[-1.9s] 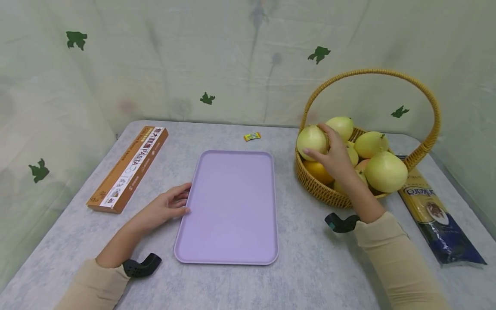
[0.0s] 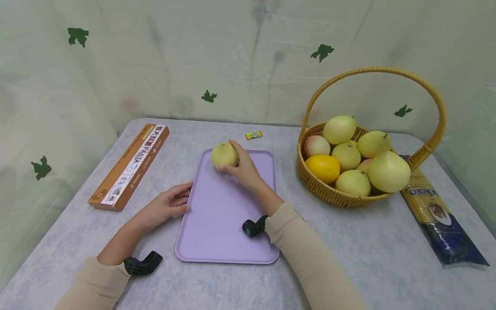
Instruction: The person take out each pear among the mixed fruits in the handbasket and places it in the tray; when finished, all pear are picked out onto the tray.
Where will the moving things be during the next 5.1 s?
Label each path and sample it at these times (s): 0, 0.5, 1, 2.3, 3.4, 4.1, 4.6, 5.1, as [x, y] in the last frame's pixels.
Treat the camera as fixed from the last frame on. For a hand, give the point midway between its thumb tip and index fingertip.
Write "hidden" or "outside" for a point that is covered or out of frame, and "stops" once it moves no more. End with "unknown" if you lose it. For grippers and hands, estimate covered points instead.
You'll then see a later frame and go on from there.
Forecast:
pale yellow-green pear: [389, 171] [389, 171] [389, 171] [386, 171] [362, 158] [265, 144] [255, 157] [255, 158]
right hand: [217, 153] [231, 144] [309, 144] [377, 159] [354, 157] [258, 141] [246, 152] [247, 153]

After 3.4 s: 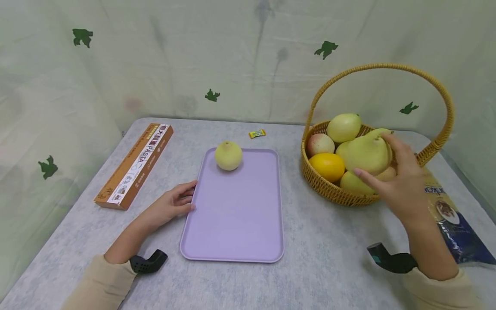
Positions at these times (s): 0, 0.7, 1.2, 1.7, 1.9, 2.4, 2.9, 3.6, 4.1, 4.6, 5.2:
pale yellow-green pear: [367, 156] [269, 142] [258, 156] stops
right hand: [359, 154] [262, 140] [250, 151] [251, 151] [256, 144] [318, 136] [372, 127] [374, 130] [371, 131] [369, 133] [366, 127]

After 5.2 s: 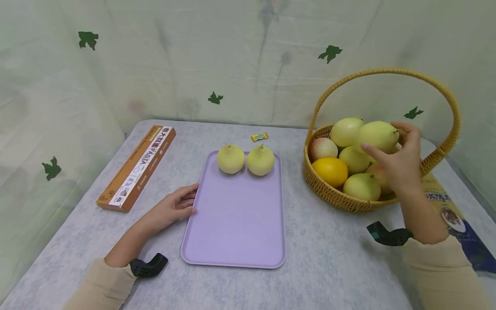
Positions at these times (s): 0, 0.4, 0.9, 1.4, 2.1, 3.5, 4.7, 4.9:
pale yellow-green pear: [377, 139] [307, 149] [241, 180] [228, 188] stops
right hand: [370, 133] [298, 147] [229, 177] [217, 184] [294, 145] [346, 114] [345, 121] [345, 122]

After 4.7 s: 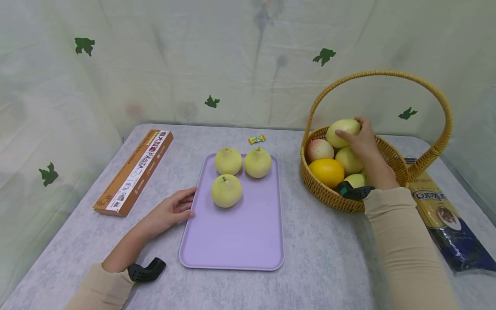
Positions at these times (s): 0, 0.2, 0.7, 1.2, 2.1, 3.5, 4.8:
pale yellow-green pear: [343, 133] [343, 134] [346, 129] [344, 123] [267, 184] [258, 192] [258, 192]
right hand: [340, 122] [340, 123] [338, 120] [335, 114] [259, 181] [348, 140] [342, 148]

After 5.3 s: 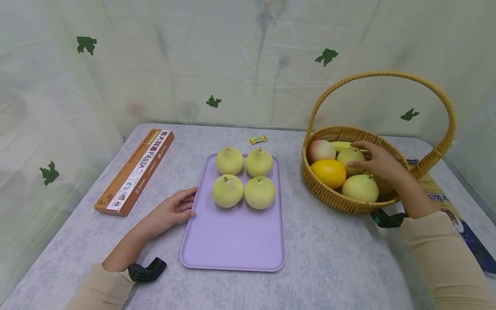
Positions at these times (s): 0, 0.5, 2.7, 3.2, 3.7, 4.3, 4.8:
pale yellow-green pear: [351, 161] [351, 160] [222, 238] stops
right hand: [341, 154] [340, 156] [208, 234] [232, 218] [336, 174] [359, 175] [356, 177]

